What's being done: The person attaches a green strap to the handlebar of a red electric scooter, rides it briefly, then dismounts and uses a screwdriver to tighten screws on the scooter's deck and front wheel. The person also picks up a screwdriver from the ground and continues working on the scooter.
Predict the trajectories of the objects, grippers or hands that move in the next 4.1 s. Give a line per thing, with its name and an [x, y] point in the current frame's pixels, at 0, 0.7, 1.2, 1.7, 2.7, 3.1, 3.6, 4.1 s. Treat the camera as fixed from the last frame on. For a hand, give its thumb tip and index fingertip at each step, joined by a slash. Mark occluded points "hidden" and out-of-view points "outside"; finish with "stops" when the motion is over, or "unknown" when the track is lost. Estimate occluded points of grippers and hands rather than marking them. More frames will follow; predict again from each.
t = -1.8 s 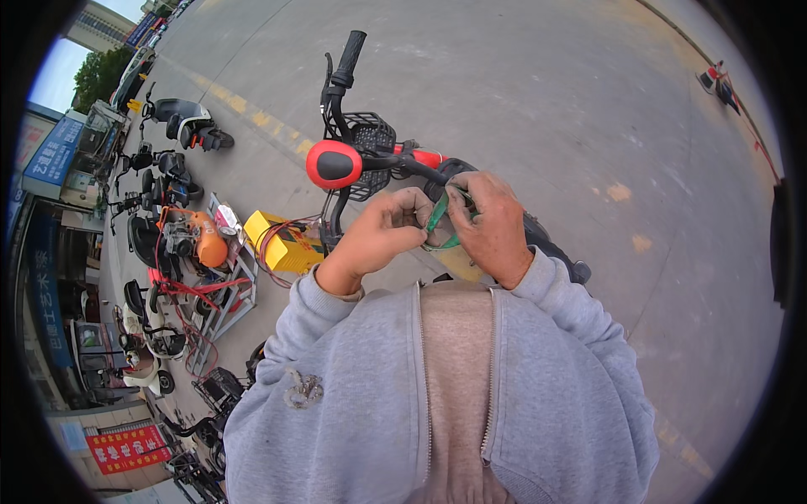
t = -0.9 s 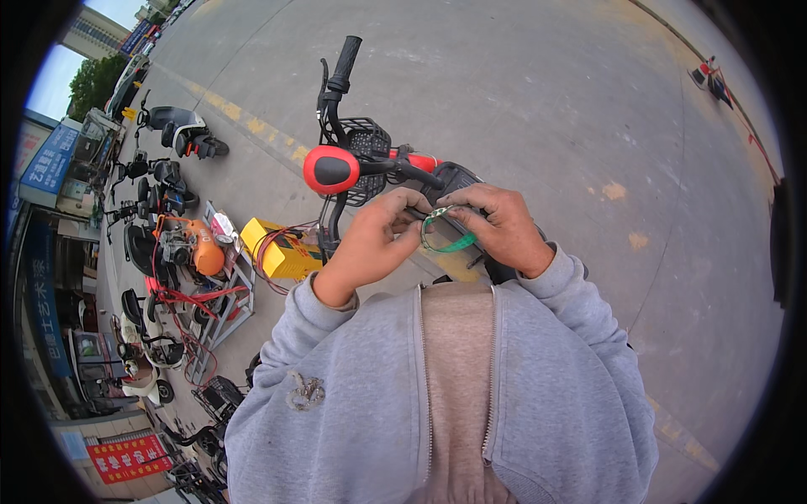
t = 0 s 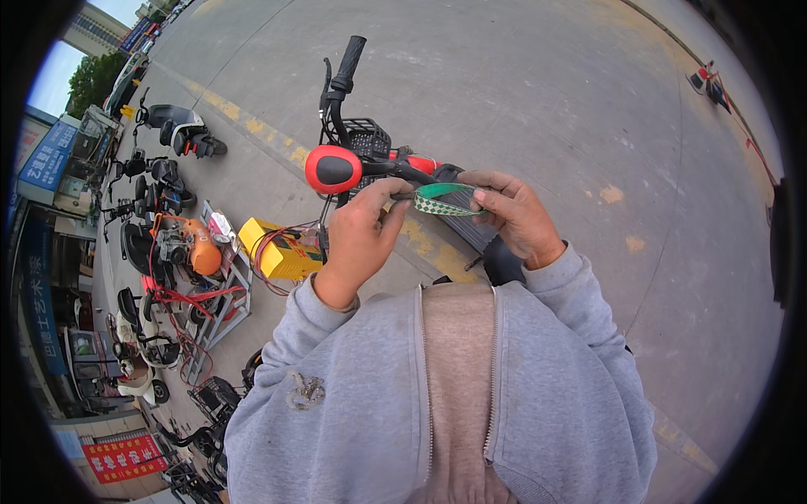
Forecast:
keys with green checkered strap: [443, 200] [438, 209] [440, 213] [436, 209] [447, 214] [452, 211] [461, 200] [469, 194]
left hand: [401, 206]/[403, 192] [406, 213]/[421, 208] [415, 194]/[420, 189] [416, 184]/[415, 180] [429, 213]/[429, 204] [429, 208]/[427, 195] [441, 197]/[436, 192] [459, 215]/[453, 197]
right hand: [481, 181]/[464, 180] [440, 231]/[432, 182] [437, 225]/[434, 205] [442, 214]/[426, 190] [457, 216]/[442, 203] [462, 214]/[447, 202] [459, 221]/[467, 207] [469, 211]/[480, 209]

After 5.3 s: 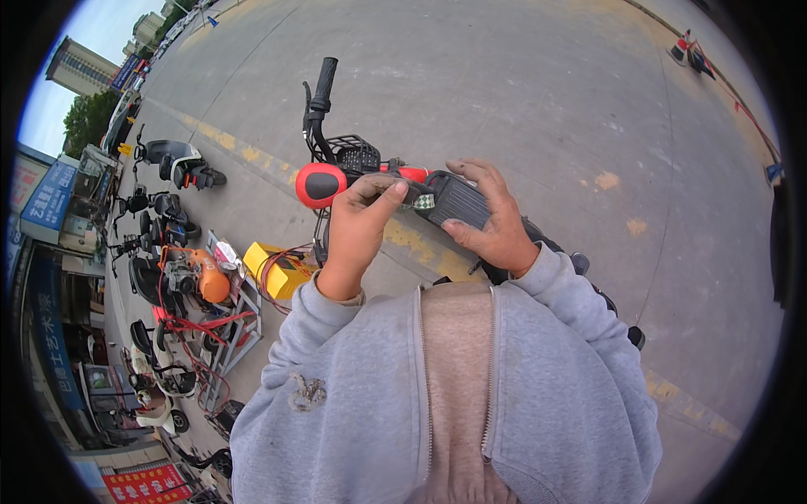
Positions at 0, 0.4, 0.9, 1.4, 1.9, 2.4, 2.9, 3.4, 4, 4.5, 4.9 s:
keys with green checkered strap: [422, 199] [426, 201] [416, 212] [451, 239] [397, 186] [405, 174] [401, 176] [432, 131] stops
red electric scooter with black basket: [403, 174] [403, 174] [403, 174] [403, 174] [403, 174] [392, 186] [388, 186] [404, 183] [414, 163] [408, 152] [404, 157]
left hand: [400, 185]/[403, 182] [392, 176]/[399, 180] [383, 175]/[394, 179] [364, 211]/[371, 216] [363, 290]/[323, 291] [334, 271]/[300, 256] [312, 260]/[284, 240] [325, 258]/[297, 236] [324, 219]/[301, 200] [317, 202]/[304, 197] [315, 210]/[288, 188]
right hand: [442, 234]/[450, 169] [425, 223]/[414, 211] [444, 196]/[430, 188] [429, 203]/[429, 203] [368, 154]/[374, 158] [367, 148]/[373, 157] [364, 153]/[369, 165] [387, 111]/[395, 112] [394, 37]/[402, 39] [405, 30]/[421, 28] [385, 36]/[394, 31]

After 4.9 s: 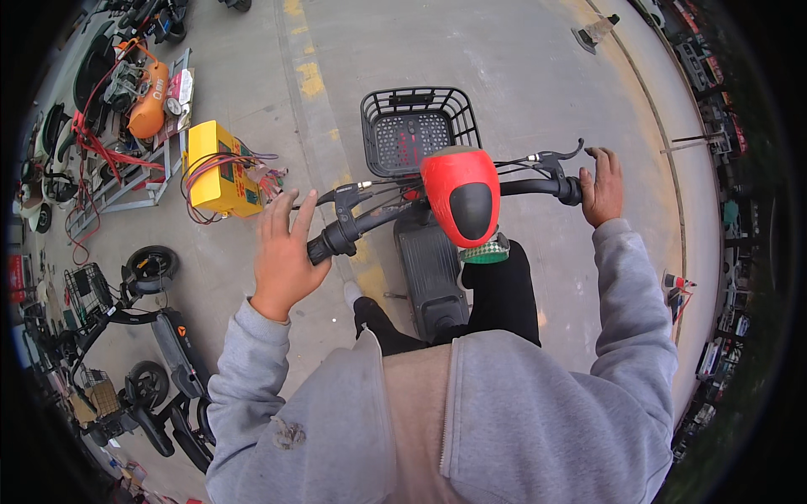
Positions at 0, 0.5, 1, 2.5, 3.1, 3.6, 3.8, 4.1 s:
red electric scooter with black basket: [435, 220] [454, 210] [487, 231] [463, 174] [445, 41] outside outside outside
left hand: [321, 255]/[308, 202] [417, 215]/[383, 173] [521, 240]/[500, 204] [408, 96]/[383, 81] outside outside outside outside
right hand: [582, 163]/[588, 161] [602, 197]/[604, 175] [618, 233]/[622, 228] [596, 143]/[602, 142] outside outside outside outside

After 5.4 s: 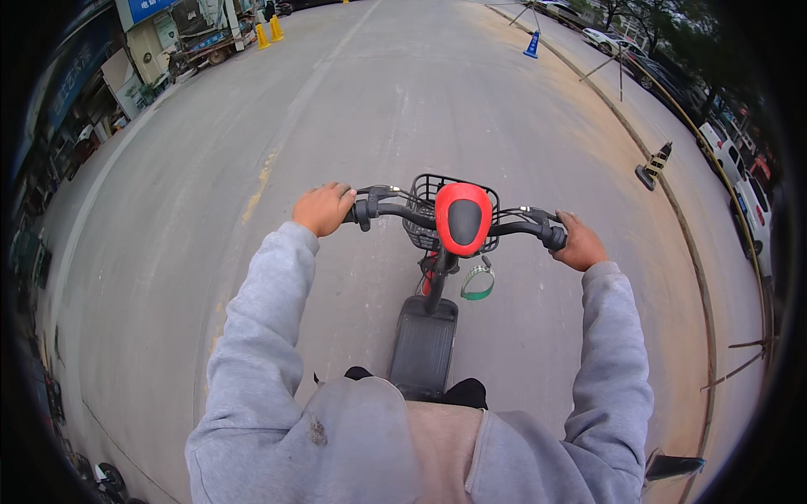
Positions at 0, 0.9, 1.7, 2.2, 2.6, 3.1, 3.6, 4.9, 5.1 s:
red electric scooter with black basket: [440, 277] [406, 143] [392, 184] [448, 128] [399, 111] [395, 111] [423, 136] [370, 162] [384, 193]
left hand: [351, 189]/[345, 191] [363, 118]/[356, 125] [349, 149]/[345, 149] [404, 108]/[396, 113] [370, 97]/[364, 92] [363, 90]/[355, 100] [386, 116]/[379, 125] [344, 140]/[338, 148] [354, 165]/[349, 173]
right hand: [553, 251]/[560, 212] [481, 141]/[486, 132] [470, 173]/[476, 170] [510, 128]/[512, 118] [464, 113]/[464, 97] [478, 110]/[478, 106] [495, 135]/[496, 131] [437, 153]/[440, 146] [448, 182]/[452, 177]

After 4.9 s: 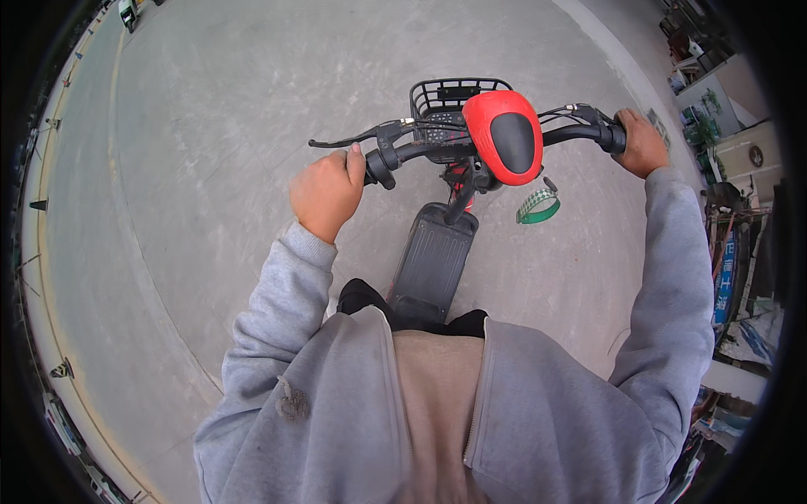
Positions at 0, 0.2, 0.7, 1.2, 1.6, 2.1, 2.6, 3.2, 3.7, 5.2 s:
red electric scooter with black basket: [464, 197] [503, 252] [463, 190] [439, 76] [462, 69] [319, 221] [260, 240] [289, 137] [313, 91] [239, 33]
left hand: [355, 147]/[344, 172] [411, 204]/[399, 221] [384, 151]/[376, 170] [347, 59]/[339, 79] [365, 51]/[356, 71] [258, 196]/[259, 209] [218, 230]/[221, 237] [229, 127]/[227, 143] [250, 93]/[249, 107] [226, 30]/[225, 32]
right hand: [615, 143]/[621, 124] [619, 195]/[628, 185] [587, 147]/[592, 134] [581, 60]/[580, 40] [594, 59]/[601, 46] [468, 165]/[452, 128] [340, 207]/[337, 196] [458, 76]/[456, 56] [409, 34]/[409, 30] [253, 26]/[254, 23]

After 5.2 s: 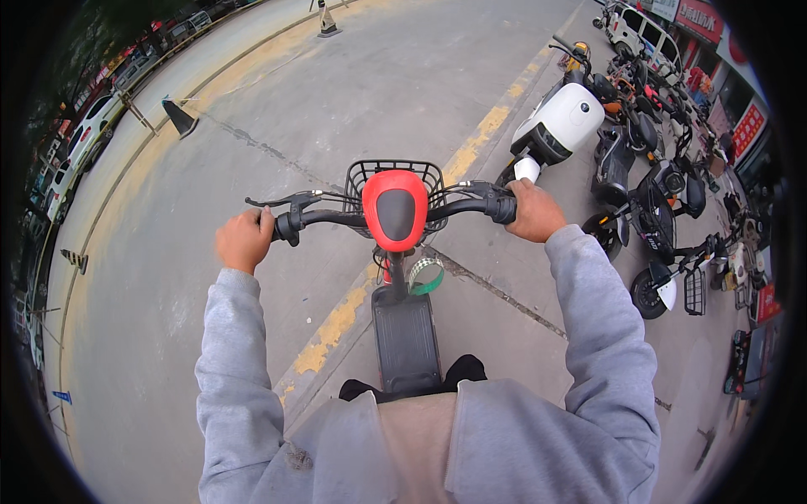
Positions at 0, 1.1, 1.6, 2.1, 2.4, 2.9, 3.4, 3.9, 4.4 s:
red electric scooter with black basket: [397, 271] [481, 34] outside outside outside outside outside outside outside
left hand: [267, 210]/[260, 228] [349, 4]/[337, 19] outside outside outside outside outside outside outside
right hand: [508, 221]/[512, 195] [549, 24]/[553, 17] outside outside outside outside outside outside outside

